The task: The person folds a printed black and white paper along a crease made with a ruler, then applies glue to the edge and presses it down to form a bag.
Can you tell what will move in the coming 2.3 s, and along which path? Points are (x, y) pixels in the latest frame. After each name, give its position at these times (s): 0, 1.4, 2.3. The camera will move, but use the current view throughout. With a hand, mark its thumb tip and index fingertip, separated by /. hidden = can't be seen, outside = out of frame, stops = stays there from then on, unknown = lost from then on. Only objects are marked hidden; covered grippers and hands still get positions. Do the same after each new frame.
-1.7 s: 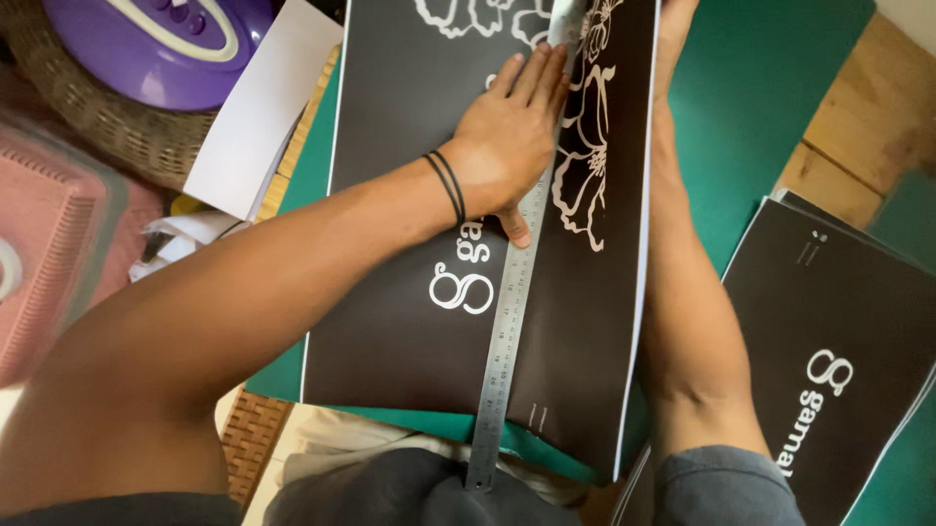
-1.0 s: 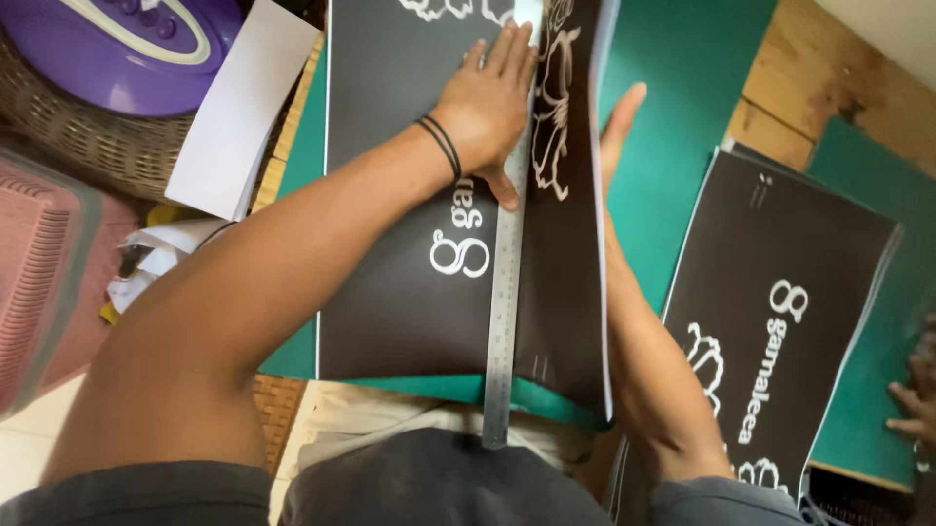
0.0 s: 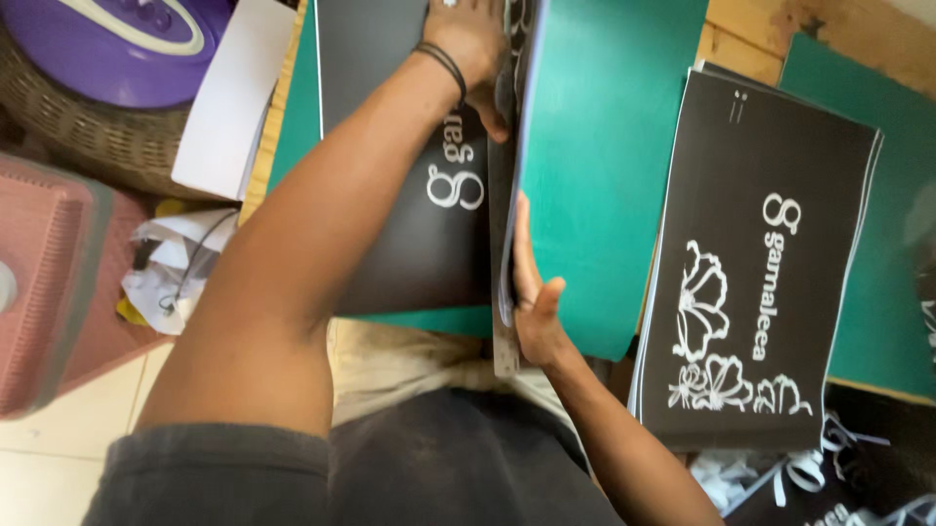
black floral printed paper: (439, 146) (481, 132) (438, 128)
long steel ruler: (503, 168) (612, 169) (505, 170)
left hand: (495, 139)/(486, 19) (484, 30)/outside (508, 168)/(507, 9)
right hand: (563, 298)/(527, 215) (555, 327)/(551, 322) (526, 170)/(551, 119)

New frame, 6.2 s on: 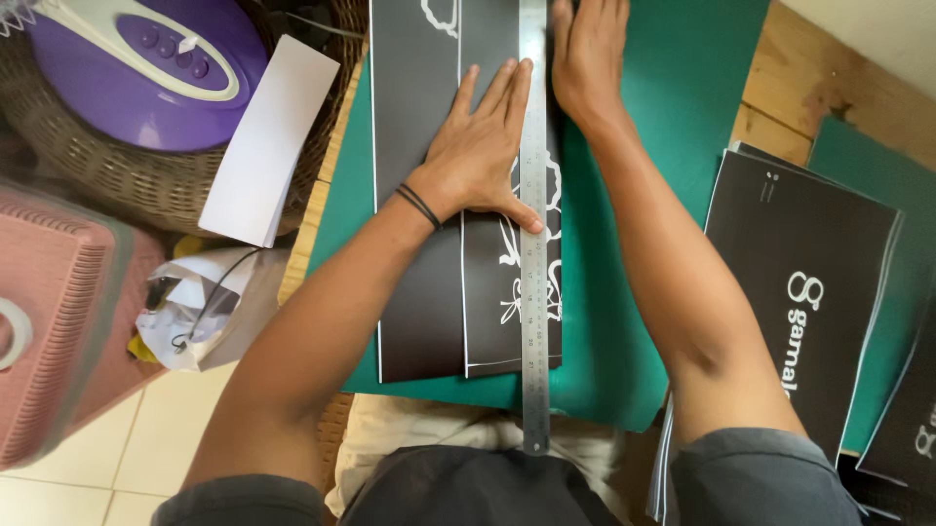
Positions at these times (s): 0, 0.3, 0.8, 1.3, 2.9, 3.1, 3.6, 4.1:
black floral printed paper: (468, 175) (464, 196) (468, 200) (467, 204) (555, 192) (487, 218) (489, 203) (474, 182)
long steel ruler: (534, 212) (533, 234) (535, 240) (537, 241) (634, 228) (634, 228) (634, 228) (611, 227)
left hand: (536, 239)/(521, 61) (528, 237)/(520, 64) (524, 227)/(523, 79) (530, 219)/(534, 77) outside outside (534, 90)/(525, 1) (528, 64)/outside
right hand: (559, 27)/outside (550, 95)/(565, 61) (543, 204)/(565, 158) (551, 324)/(564, 234) (632, 333)/(656, 278) (572, 355)/(598, 305) (524, 384)/(535, 325) (604, 418)/(605, 340)

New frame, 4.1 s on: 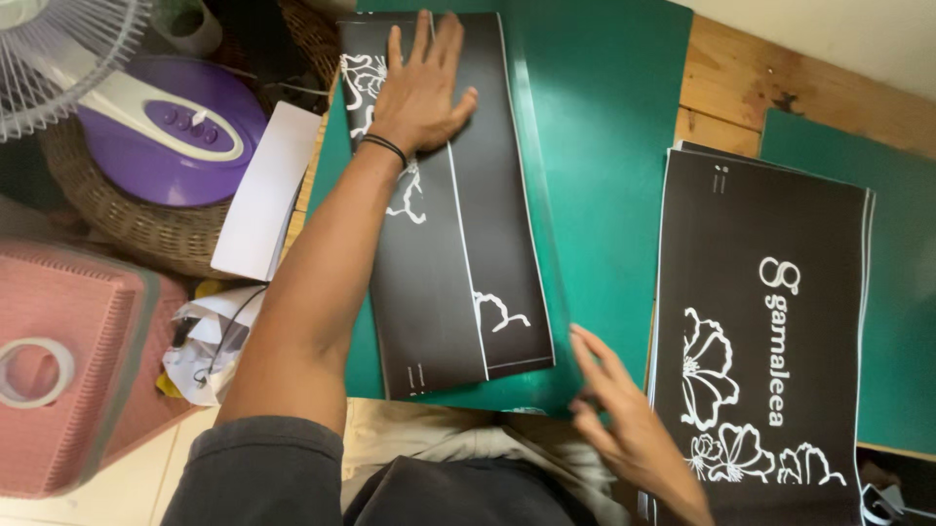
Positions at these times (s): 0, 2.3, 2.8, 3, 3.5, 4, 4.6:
black floral printed paper: (442, 202) (425, 208) (426, 207) (430, 209) (433, 206) (425, 211) (426, 211)
long steel ruler: (546, 212) (492, 228) stops
right hand: (582, 412)/(573, 331) (489, 348)/(510, 309) (492, 346)/(509, 309) (500, 341)/(510, 309) (509, 343)/(515, 316) (516, 347)/(520, 310) (584, 314)/(550, 291)

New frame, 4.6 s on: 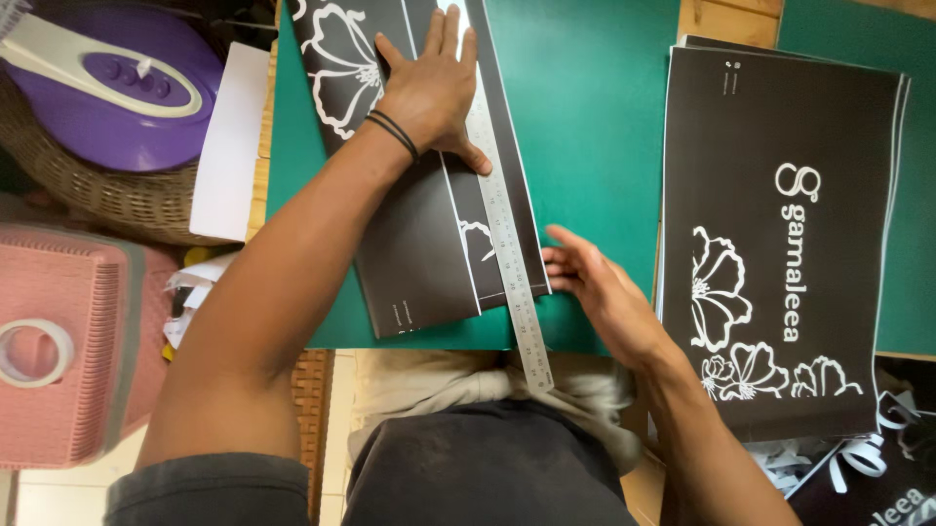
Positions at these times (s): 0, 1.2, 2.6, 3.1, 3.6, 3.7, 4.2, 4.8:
black floral printed paper: (417, 146) (425, 151) (431, 159) (430, 161) (428, 158) (424, 158) (419, 164) (408, 182)
long steel ruler: (490, 168) (494, 172) (499, 179) (495, 180) (494, 175) (493, 176) (495, 186) (497, 183)
right hand: (592, 244)/(555, 224) (527, 72)/(510, 42) outside unknown

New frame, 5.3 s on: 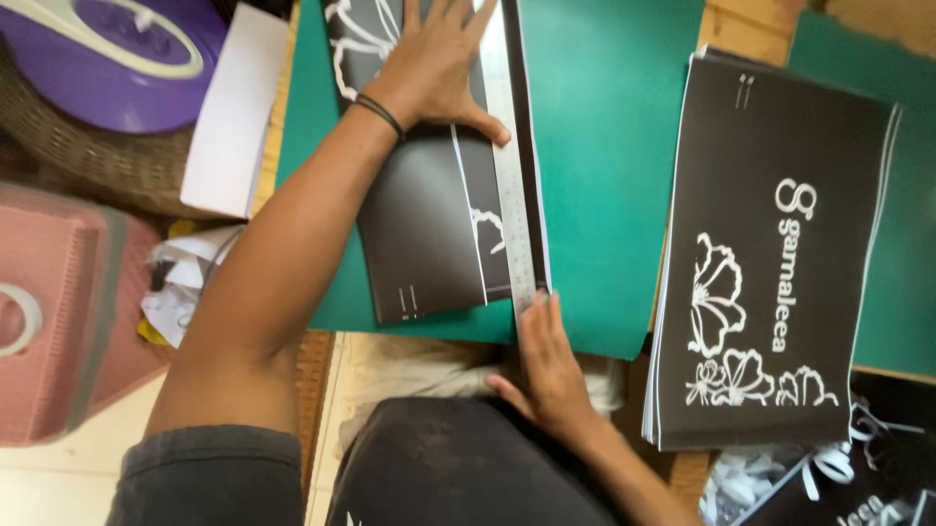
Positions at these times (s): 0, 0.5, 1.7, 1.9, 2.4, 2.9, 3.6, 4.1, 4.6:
black floral printed paper: (439, 131) (440, 145) (418, 148) (419, 148) (431, 138) (439, 134) (428, 148) (419, 145) (416, 150)
long steel ruler: (507, 161) (589, 180) (507, 163) (509, 164) (520, 159) (534, 158) (512, 163) (503, 164) (499, 163)
left hand: (500, 143)/outside (506, 126)/(516, 23) (493, 102)/(492, 12) (493, 105)/(493, 15) (511, 95)/outside (503, 73)/outside (504, 90)/outside (497, 123)/outside (491, 119)/outside
right hand: (496, 371)/(522, 310) (615, 328)/(614, 289) (522, 344)/(528, 272) (517, 345)/(526, 273) (526, 345)/(539, 275) (561, 331)/(556, 264) (524, 347)/(532, 273) (530, 284)/(546, 267) (514, 167)/(527, 145)

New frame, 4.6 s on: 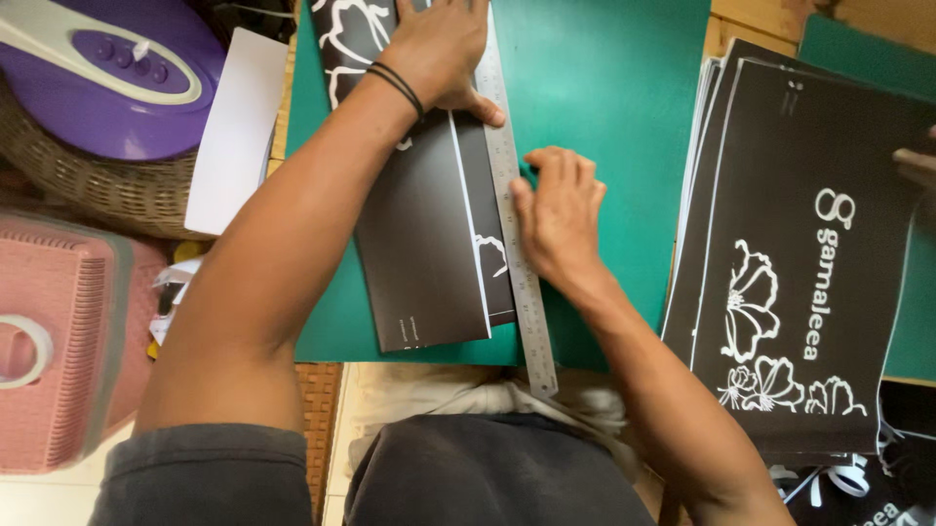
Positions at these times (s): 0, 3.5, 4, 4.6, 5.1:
black floral printed paper: (420, 161) hidden (425, 116) (641, 142) (864, 306)
long steel ruler: (506, 175) (570, 170) (576, 150) stops
right hand: (522, 181)/(535, 158) (569, 267)/(584, 189) (505, 150)/(502, 125) (692, 259)/(731, 204) (859, 376)/(883, 357)

